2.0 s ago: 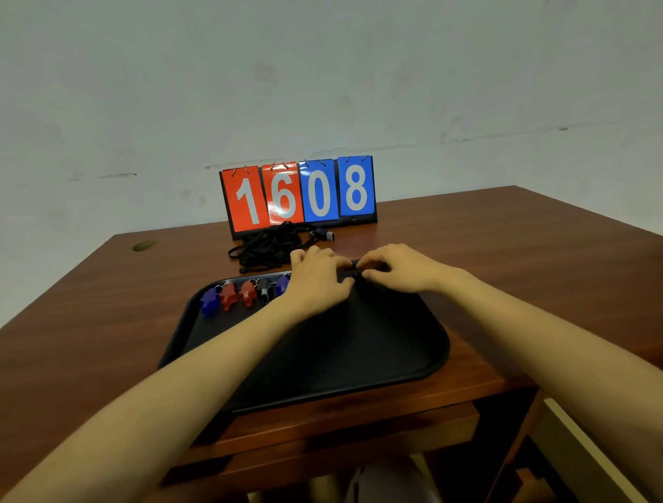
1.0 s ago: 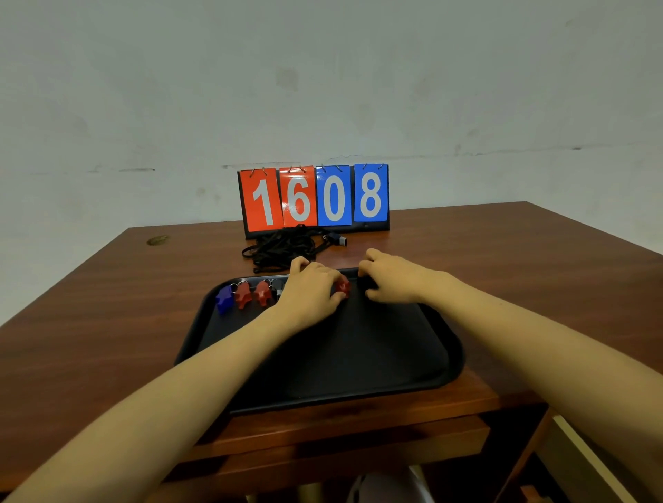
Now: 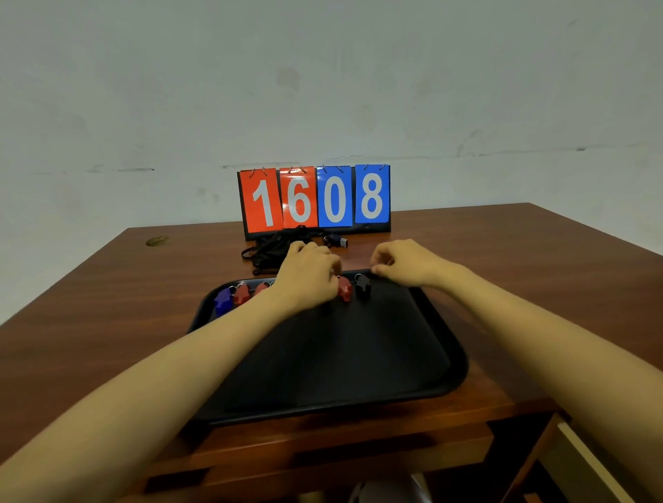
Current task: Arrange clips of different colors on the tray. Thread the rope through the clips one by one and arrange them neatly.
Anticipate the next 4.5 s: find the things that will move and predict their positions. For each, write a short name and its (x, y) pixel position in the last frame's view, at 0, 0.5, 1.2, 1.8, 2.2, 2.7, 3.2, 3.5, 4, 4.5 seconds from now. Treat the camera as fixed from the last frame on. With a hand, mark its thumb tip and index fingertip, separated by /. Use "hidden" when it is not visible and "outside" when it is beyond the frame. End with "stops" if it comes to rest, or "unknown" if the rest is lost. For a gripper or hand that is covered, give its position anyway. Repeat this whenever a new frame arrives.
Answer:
black whistle with grey tip: (339, 242) (339, 242) (359, 239) (388, 281) (382, 279) (384, 286) stops
bundle of black lanyards: (273, 250) (273, 250) (273, 250) (273, 250) (273, 250) (273, 250) (260, 245) (280, 233) (310, 226) (308, 234)
left hand: (335, 270)/(339, 263) (311, 235)/(311, 230) (335, 240)/(334, 238) (372, 293)/(368, 278) (370, 290)/(366, 264) (262, 250)/(266, 244) (251, 262)/(250, 262) (238, 243)/(241, 237) (290, 173)/(295, 178) (261, 213)/(265, 216)
right hand: (372, 268)/(371, 265) (348, 245)/(336, 229) (353, 245)/(351, 231) (377, 287)/(376, 271) (370, 284)/(372, 265) (302, 255)/(296, 242) (294, 256)/(296, 254) (332, 195)/(330, 200) (332, 139)/(319, 134) (343, 157)/(334, 156)

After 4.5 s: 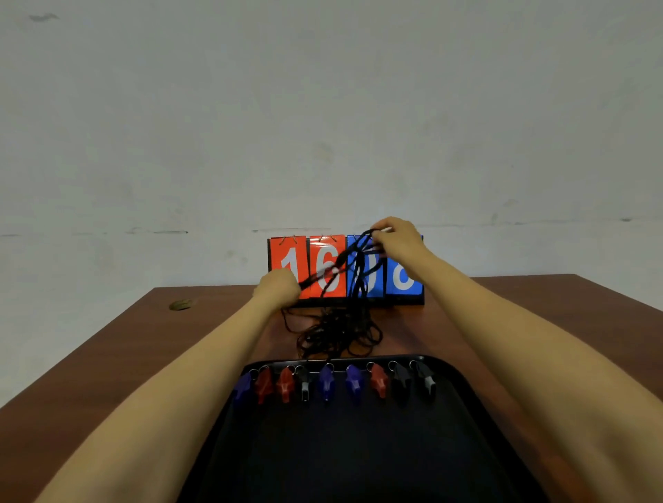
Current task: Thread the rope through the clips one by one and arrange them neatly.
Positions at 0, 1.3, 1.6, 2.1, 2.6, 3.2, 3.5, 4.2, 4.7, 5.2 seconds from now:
bundle of black lanyards: (343, 320) (333, 334) stops
black lanyard: hidden (364, 257) (362, 279) (362, 284) (369, 279) (349, 230) (343, 196) (351, 399) (367, 471) (360, 467)
left hand: (290, 285)/(293, 286) (355, 290)/(356, 299) (337, 270)/(344, 275) (295, 287)/(295, 297) (366, 248)/(381, 266) (321, 223)/(324, 226) (307, 191)/(311, 192) (258, 414)/(265, 411) (260, 481)/(277, 459) (263, 477)/(273, 457)
right hand: (378, 231)/(369, 230) (389, 218)/(377, 216) (398, 263)/(395, 272) (431, 277)/(431, 285) (372, 263)/(378, 264) (398, 228)/(395, 232) (421, 187)/(419, 192) (485, 388)/(486, 394) (525, 440)/(522, 442) (497, 457)/(482, 455)

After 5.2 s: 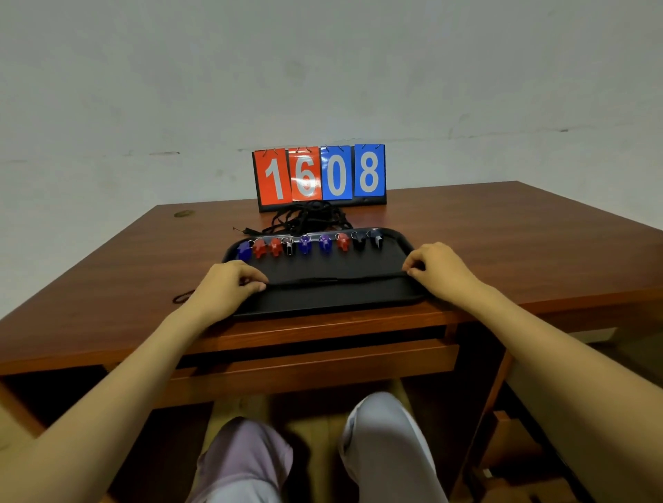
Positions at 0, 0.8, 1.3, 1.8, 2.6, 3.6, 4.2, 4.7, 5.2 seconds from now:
black lanyard: hidden hidden hidden (256, 234) (270, 189) (307, 165) (309, 167) (305, 154) (312, 168)
left hand: (263, 281)/(269, 275) (271, 271)/(270, 270) (286, 216)/(287, 218) (245, 231)/(242, 231) (253, 163)/(257, 156) (265, 190)/(266, 199) (324, 156)/(319, 142) (279, 153)/(286, 163) (305, 145)/(309, 149)
right hand: (411, 265)/(404, 268) (412, 252)/(402, 256) (326, 219)/(321, 218) (281, 227)/(277, 226) (261, 171)/(260, 169) (355, 132)/(355, 136) (318, 125)/(318, 123) (348, 148)/(344, 145) (313, 152)/(316, 156)

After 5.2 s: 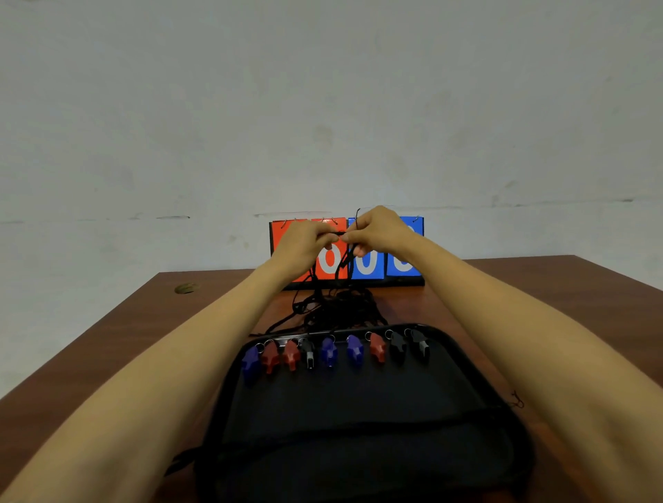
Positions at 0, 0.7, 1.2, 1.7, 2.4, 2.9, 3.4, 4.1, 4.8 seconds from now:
black lanyard: (342, 255) (362, 248) (342, 266) (358, 376) (372, 412) (356, 418) stops
black lanyard: hidden hidden hidden hidden hidden hidden hidden (322, 291) (347, 262)
left hand: (334, 229)/(338, 232) (333, 242)/(334, 245) (296, 258)/(303, 255) (264, 385)/(275, 381) (288, 425)/(288, 406) (302, 418)/(298, 388) (315, 319)/(314, 315) (301, 306)/(304, 302) (353, 240)/(361, 240)
right hand: (344, 237)/(347, 241) (368, 224)/(368, 231) (412, 244)/(406, 242) (464, 359)/(461, 362) (486, 391)/(471, 392) (454, 402)/(449, 394) (371, 314)/(367, 303) (339, 268)/(339, 267) (344, 229)/(346, 228)

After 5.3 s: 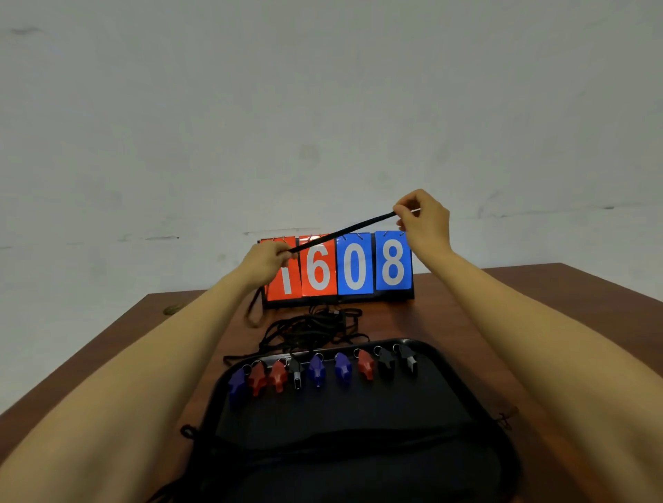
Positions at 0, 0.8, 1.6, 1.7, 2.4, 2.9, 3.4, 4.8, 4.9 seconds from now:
black lanyard: (334, 235) (327, 321) (348, 430) (349, 429) (339, 443) stops
black lanyard: hidden hidden hidden hidden hidden hidden hidden (329, 279) (322, 253)
left hand: (287, 249)/(293, 256) (250, 336)/(255, 335) (239, 442)/(240, 438) (251, 446)/(240, 439) (260, 474)/(259, 437) (308, 343)/(304, 336) (310, 325)/(315, 318) (289, 250)/(298, 256) (285, 220)/(300, 216)
right hand: (402, 204)/(399, 206) (431, 297)/(433, 302) (471, 414)/(466, 417) (463, 406)/(456, 403) (452, 435)/(442, 417) (351, 332)/(346, 325) (334, 314)/(336, 313) (394, 238)/(395, 241) (384, 247)/(384, 250)

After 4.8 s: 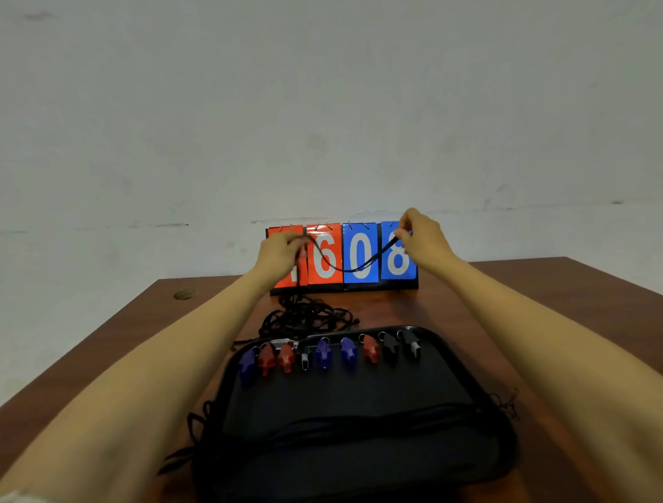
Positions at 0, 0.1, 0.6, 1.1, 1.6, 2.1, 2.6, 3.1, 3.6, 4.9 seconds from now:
black lanyard: (337, 265) (331, 240) (330, 262) (336, 265) (341, 271) (356, 253) (356, 274) (335, 299) (348, 399) (344, 404)
left hand: (298, 237)/(306, 243) (295, 207)/(309, 203) (314, 243)/(311, 249) (257, 280)/(254, 285) (325, 242)/(332, 246) (287, 274)/(285, 281) (347, 248)/(347, 243) (254, 302)/(255, 306) (244, 406)/(252, 401) (312, 323)/(306, 321)
right hand: (401, 227)/(402, 230) (391, 236)/(391, 238) (380, 245)/(360, 250) (439, 253)/(418, 249) (325, 251)/(330, 256) (371, 235)/(380, 248) (347, 241)/(352, 251) (437, 275)/(419, 272) (466, 390)/(466, 395) (360, 310)/(355, 307)

